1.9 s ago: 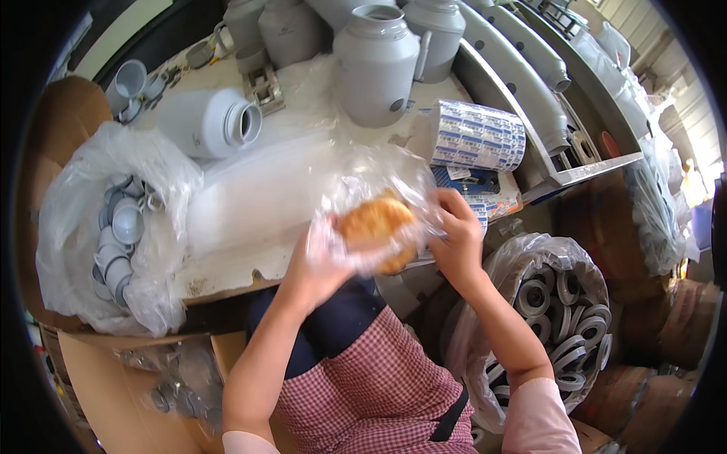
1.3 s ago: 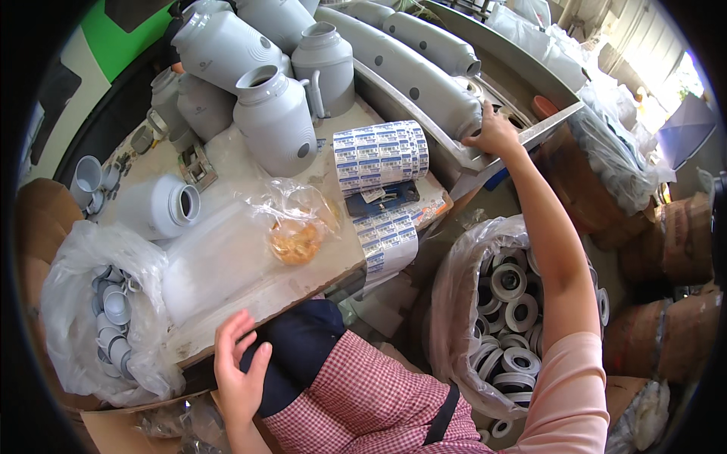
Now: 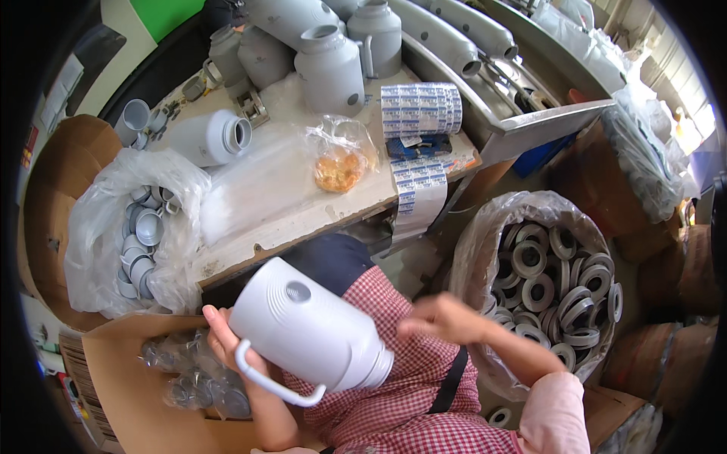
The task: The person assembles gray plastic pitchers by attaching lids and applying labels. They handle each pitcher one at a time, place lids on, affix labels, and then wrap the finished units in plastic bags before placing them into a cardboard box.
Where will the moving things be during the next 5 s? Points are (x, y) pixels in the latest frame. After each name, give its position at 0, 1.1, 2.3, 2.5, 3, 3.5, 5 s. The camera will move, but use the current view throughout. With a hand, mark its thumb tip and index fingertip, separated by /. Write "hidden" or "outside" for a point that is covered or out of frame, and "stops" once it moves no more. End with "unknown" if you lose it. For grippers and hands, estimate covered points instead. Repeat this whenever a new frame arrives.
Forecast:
gray plastic pitcher: (309, 327) (320, 337) (313, 355) (314, 354) (321, 351) (331, 343) (292, 347)
small blue and white label: hidden hidden (320, 327) (318, 327) (319, 325) hidden (328, 302)
left hand: (200, 309)/(238, 329) (287, 347)/(284, 339) (308, 333)/(305, 330) (309, 332)/(305, 330) (314, 331)/(305, 331) (278, 408)/(221, 343) (218, 355)/(235, 342)
right hand: (404, 335)/(403, 324) (428, 203)/(421, 195) (330, 321)/(333, 316) (326, 321)/(329, 316) (329, 317)/(341, 290) (381, 293)/(360, 305) (371, 364)/(361, 270)

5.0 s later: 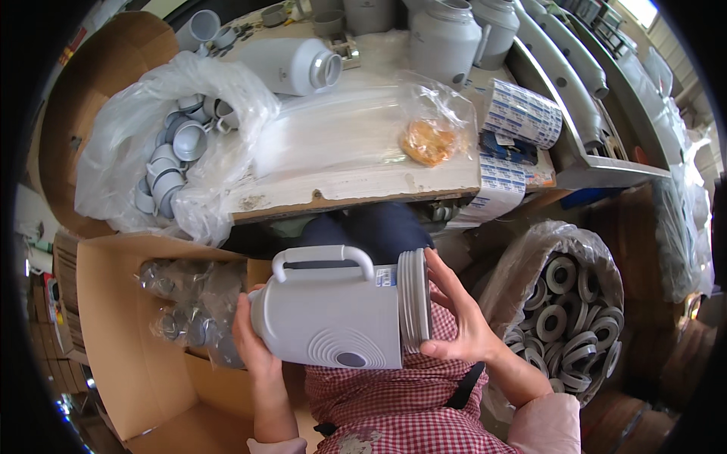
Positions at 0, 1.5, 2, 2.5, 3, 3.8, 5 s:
gray plastic pitcher: (332, 314) (361, 318) (372, 336) (379, 344) (372, 351) (372, 333) (382, 344)
small blue and white label: (385, 276) hidden (380, 398) (385, 403) hidden hidden hidden
gray cup lid: (190, 141) (187, 140) (362, 255) (365, 264) (356, 286) (363, 266) (368, 262)
clear plastic bag: hidden hidden hidden hidden hidden (332, 150) (374, 304)
left hand: (235, 301)/(258, 290) (219, 129)/(215, 127) (346, 278)/(358, 270) (321, 269)/(340, 234) (316, 276)/(337, 265) (326, 188)/(313, 169) (335, 396)/(348, 390)
right hand: (420, 353)/(430, 252) (380, 280)/(368, 253) (374, 236)/(357, 210) (383, 246)/(365, 238) (363, 264)/(359, 257) (332, 120)/(338, 125) (443, 390)/(433, 378)

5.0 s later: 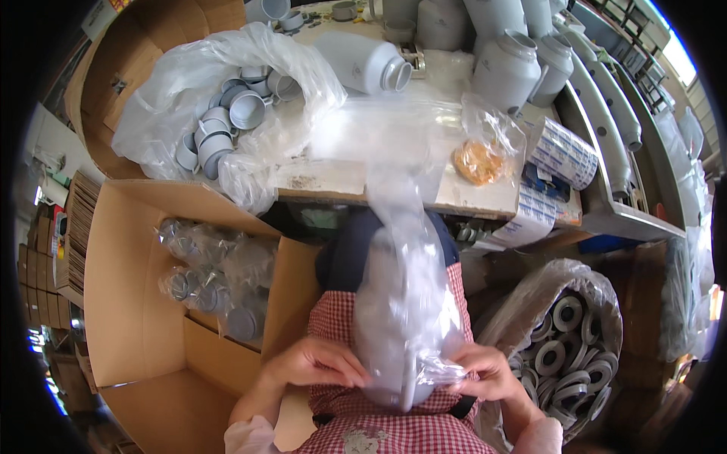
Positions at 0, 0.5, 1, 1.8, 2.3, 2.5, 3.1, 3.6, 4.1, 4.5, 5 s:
gray plastic pitcher: (403, 340) (428, 345) (140, 299) hidden hidden hidden hidden hidden hidden hidden hidden
gray cup lid: (403, 261) (420, 257) (111, 325) hidden hidden hidden hidden hidden hidden hidden hidden
clear plastic bag: (404, 301) (424, 325) (129, 307) hidden hidden hidden hidden hidden hidden hidden hidden
gray plastic pitcher: (505, 73) (505, 73) (505, 73) (505, 73) (385, 224) (381, 301) (374, 311) (369, 306) (368, 293) (355, 306) (371, 311)
gray round base ring: hidden hidden hidden hidden hidden hidden hidden hidden (455, 293) (473, 285) (432, 279)
left hand: (347, 383)/(361, 379) (418, 382)/(429, 369) (145, 274)/(141, 273) (175, 263)/(173, 255) (266, 203)/(286, 174) (340, 219)/(341, 260) (341, 272)/(340, 267) (379, 360)/(369, 340) (324, 319)/(329, 320) (284, 303)/(308, 285) (311, 301)/(327, 287)
right hand: (452, 393)/(445, 381) (476, 399)/(476, 397) (484, 310)/(483, 316) (531, 54)/(556, 44) (417, 345)/(391, 342) (421, 382)/(396, 375) (575, 281)/(577, 282) (521, 316)/(528, 319) (479, 284)/(469, 281) (474, 314)/(480, 288) (448, 324)/(437, 288)

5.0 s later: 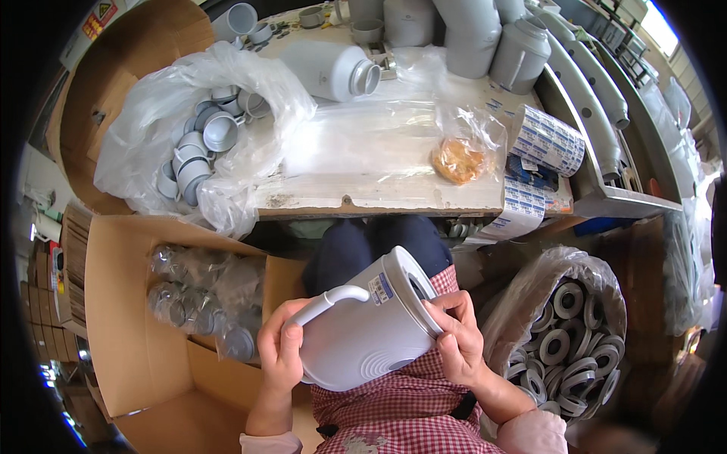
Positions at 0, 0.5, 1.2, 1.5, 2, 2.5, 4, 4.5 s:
gray plastic pitcher: (361, 323) (359, 341) (389, 338) (389, 338) (410, 356) (404, 357) (387, 323) (393, 355)
gray round base ring: (416, 291) (417, 364) hidden hidden hidden hidden hidden hidden
gray cup lid: (220, 132) (220, 132) (222, 117) (397, 209) (423, 270) (405, 287) (385, 259) (387, 281)
clear plastic bag: hidden hidden hidden hidden hidden hidden (369, 148) (396, 317)
left hand: (295, 323)/(313, 306) (379, 415)/(341, 377) (224, 110)/(227, 118) (356, 221)/(367, 207) (390, 296)/(387, 257) (384, 304)/(392, 257) (284, 171)/(287, 181) (350, 397)/(360, 396)
right hand: (436, 335)/(421, 299) (439, 313)/(448, 317) (427, 273)/(409, 270) (414, 248)/(415, 172) (448, 256)/(431, 236) (421, 275)/(409, 259) (447, 123)/(435, 148) (458, 388)/(450, 387)

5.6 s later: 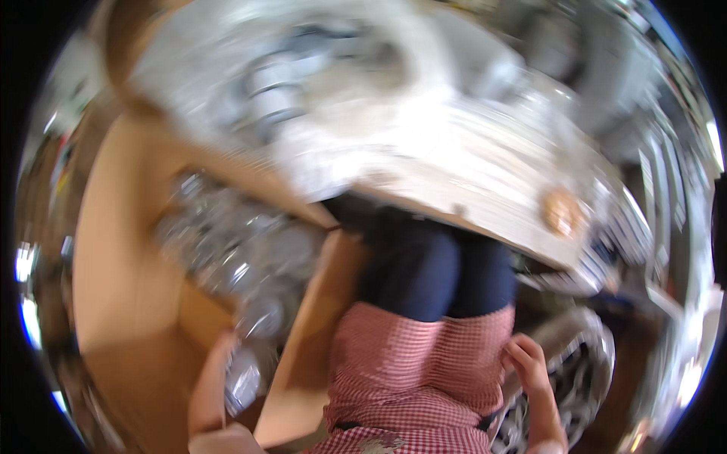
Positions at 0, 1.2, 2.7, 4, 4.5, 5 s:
gray plastic pitcher: (244, 377) (266, 361) stops
clear plastic bag: (243, 378) (255, 355) stops
gray plastic pitcher: hidden (681, 287) (426, 344) (460, 365) (459, 364) (460, 311)
small blue and white label: hidden hidden (584, 271) (485, 341) (484, 337) hidden
left hand: (243, 328)/(244, 332) (305, 277)/(312, 269) (438, 310)/(426, 314) (473, 332)/(463, 333) (472, 339)/(463, 331) (438, 453)/(464, 401)
right hand: (510, 345)/(504, 349) (666, 325)/(684, 311) (579, 280)/(586, 278) (495, 346)/(501, 339) (498, 340)/(516, 349) (568, 310)/(542, 309)

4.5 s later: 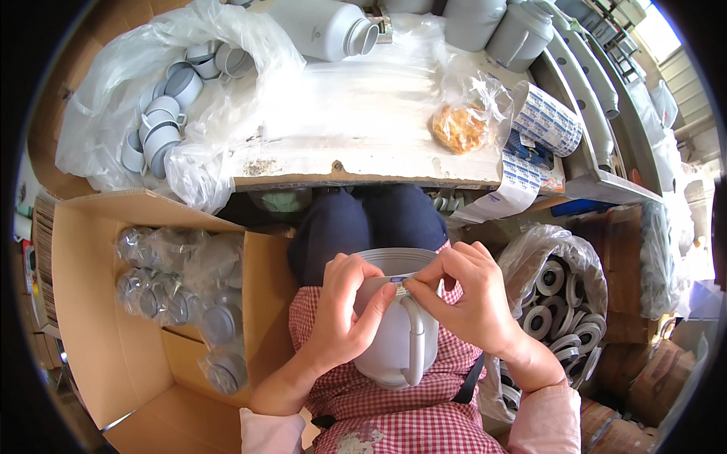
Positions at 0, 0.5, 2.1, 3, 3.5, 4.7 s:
gray plastic pitcher: (395, 322) (431, 275) (338, 305) (379, 299) (388, 315) (398, 331)
gray round base ring: hidden hidden (465, 302) (453, 342) hidden hidden
gray cup lid: (162, 113) (162, 113) (162, 113) (162, 113) (159, 111) (400, 211)
left hand: (387, 290)/(375, 284) (375, 425)/(351, 357) (222, 282)/(249, 265) (286, 270)/(300, 244) (184, 113)/(163, 107) (388, 217)/(355, 189)
right hand: (418, 283)/(443, 287) (492, 226)/(461, 234) (459, 319)/(474, 259) (468, 318)/(442, 295) (382, 315)/(373, 276) (410, 235)/(420, 190)

